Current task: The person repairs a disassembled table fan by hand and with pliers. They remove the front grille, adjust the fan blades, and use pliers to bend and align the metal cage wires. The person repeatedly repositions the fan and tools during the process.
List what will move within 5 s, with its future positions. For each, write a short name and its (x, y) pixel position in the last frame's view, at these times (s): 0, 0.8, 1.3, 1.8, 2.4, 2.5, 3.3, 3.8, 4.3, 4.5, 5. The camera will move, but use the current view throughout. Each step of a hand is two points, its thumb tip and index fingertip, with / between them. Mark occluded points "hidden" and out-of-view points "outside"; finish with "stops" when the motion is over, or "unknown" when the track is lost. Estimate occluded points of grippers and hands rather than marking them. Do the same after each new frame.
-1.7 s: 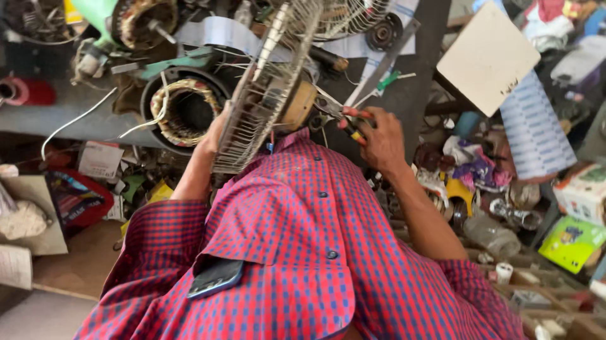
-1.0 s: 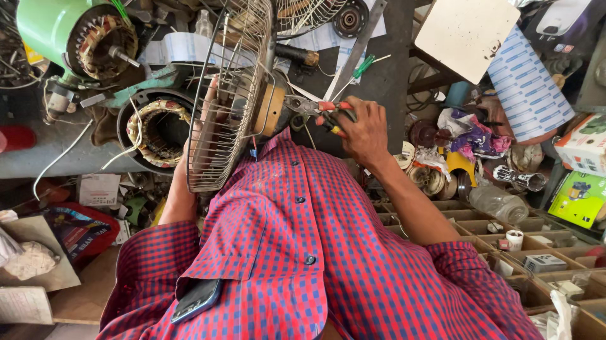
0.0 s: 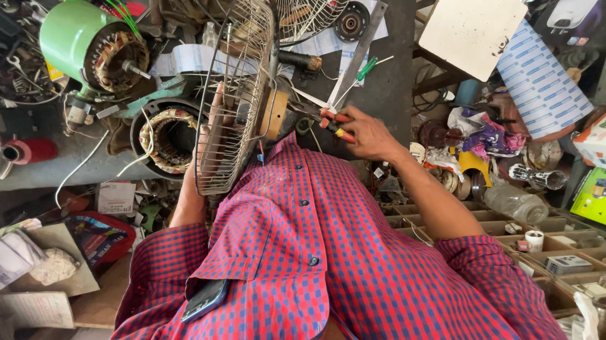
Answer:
table fan with wire cage: (251, 106) (250, 108) (249, 106) (248, 104) (247, 102) (247, 103) (246, 105) (246, 102) (239, 93) (238, 90) (232, 88)
red-handled pliers: (328, 120) (327, 123) (324, 114) (325, 119) (323, 114) (323, 117) (322, 116) (323, 118) (322, 128) (313, 125) (308, 121)
left hand: (206, 120)/(216, 95) (198, 124)/(220, 86) (197, 123)/(219, 84) (201, 118)/(216, 88) (199, 114)/(215, 87) (200, 114)/(216, 86) (216, 121)/(215, 91) (201, 117)/(215, 92) (191, 135)/(208, 129) (188, 137)/(204, 120) (176, 125)/(199, 123)
right hand: (347, 142)/(341, 130) (345, 146)/(342, 139) (342, 130)/(343, 121) (341, 141)/(338, 134) (337, 138)/(335, 128) (339, 140)/(340, 135) (338, 138)/(335, 127) (339, 139)/(339, 134) (335, 149)/(327, 129) (325, 143)/(316, 124) (325, 132)/(315, 118)

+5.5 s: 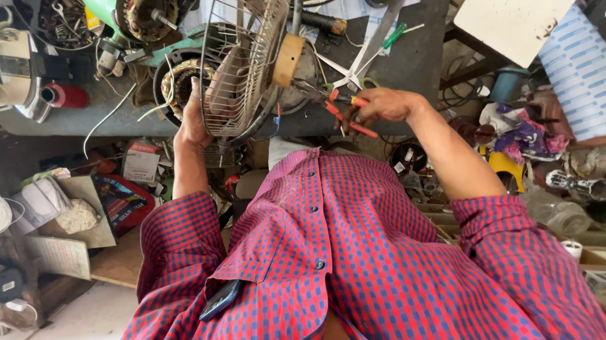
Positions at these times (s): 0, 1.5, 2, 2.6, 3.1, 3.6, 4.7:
left hand: (193, 78)/(228, 72) (182, 80)/(223, 85) (183, 84)/(222, 85) (180, 87)/(216, 84) (181, 88)/(215, 81) (180, 87)/(216, 83) (178, 86)/(207, 68)
right hand: (360, 119)/(342, 122) (343, 113)/(341, 102) (349, 129)/(339, 116) (346, 125)/(343, 118) (339, 116)/(337, 105) (350, 128)/(348, 120) (332, 128)/(332, 112)

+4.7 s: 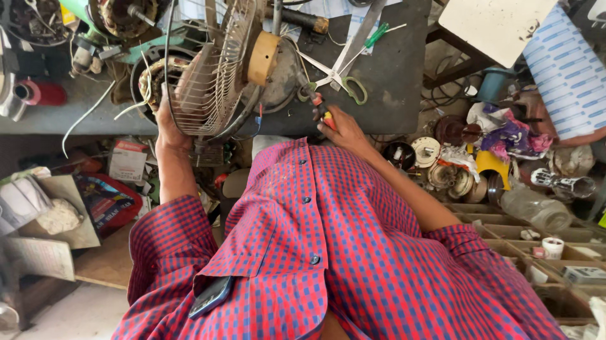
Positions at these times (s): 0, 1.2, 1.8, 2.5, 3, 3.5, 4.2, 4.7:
table fan with wire cage: (236, 55) (277, 26) (268, 41) (276, 44) (276, 44) (276, 44) (276, 44) (334, 63)
red-handled pliers: (316, 102) (316, 98) (342, 116) (353, 146) (355, 144) (357, 140) (366, 136) (419, 111)
left hand: (161, 85)/(191, 67) (253, 120)/(225, 85) (222, 137)/(207, 52) (186, 30)/(201, 4) (216, 30)/outside (221, 27)/outside (204, 82)/(206, 44) (284, 134)/(269, 71)
right hand: (320, 126)/(320, 111) (287, 112)/(294, 107) (320, 129)/(332, 124) (332, 161)/(343, 162) (333, 160)/(345, 165) (335, 157)/(347, 157) (346, 153)/(357, 153) (402, 131)/(414, 130)

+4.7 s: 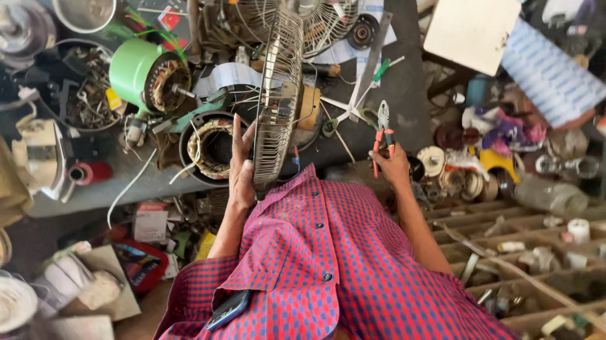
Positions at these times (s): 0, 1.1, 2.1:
table fan with wire cage: (282, 102) (302, 120) (316, 143)
red-handled pliers: (383, 134) (383, 115) hidden
left hand: (247, 164)/(234, 117) (274, 187)/(245, 149) (328, 173)/(279, 131)
right hand: (371, 153)/(382, 150) (371, 76)/(372, 47) (357, 169)/(339, 124)

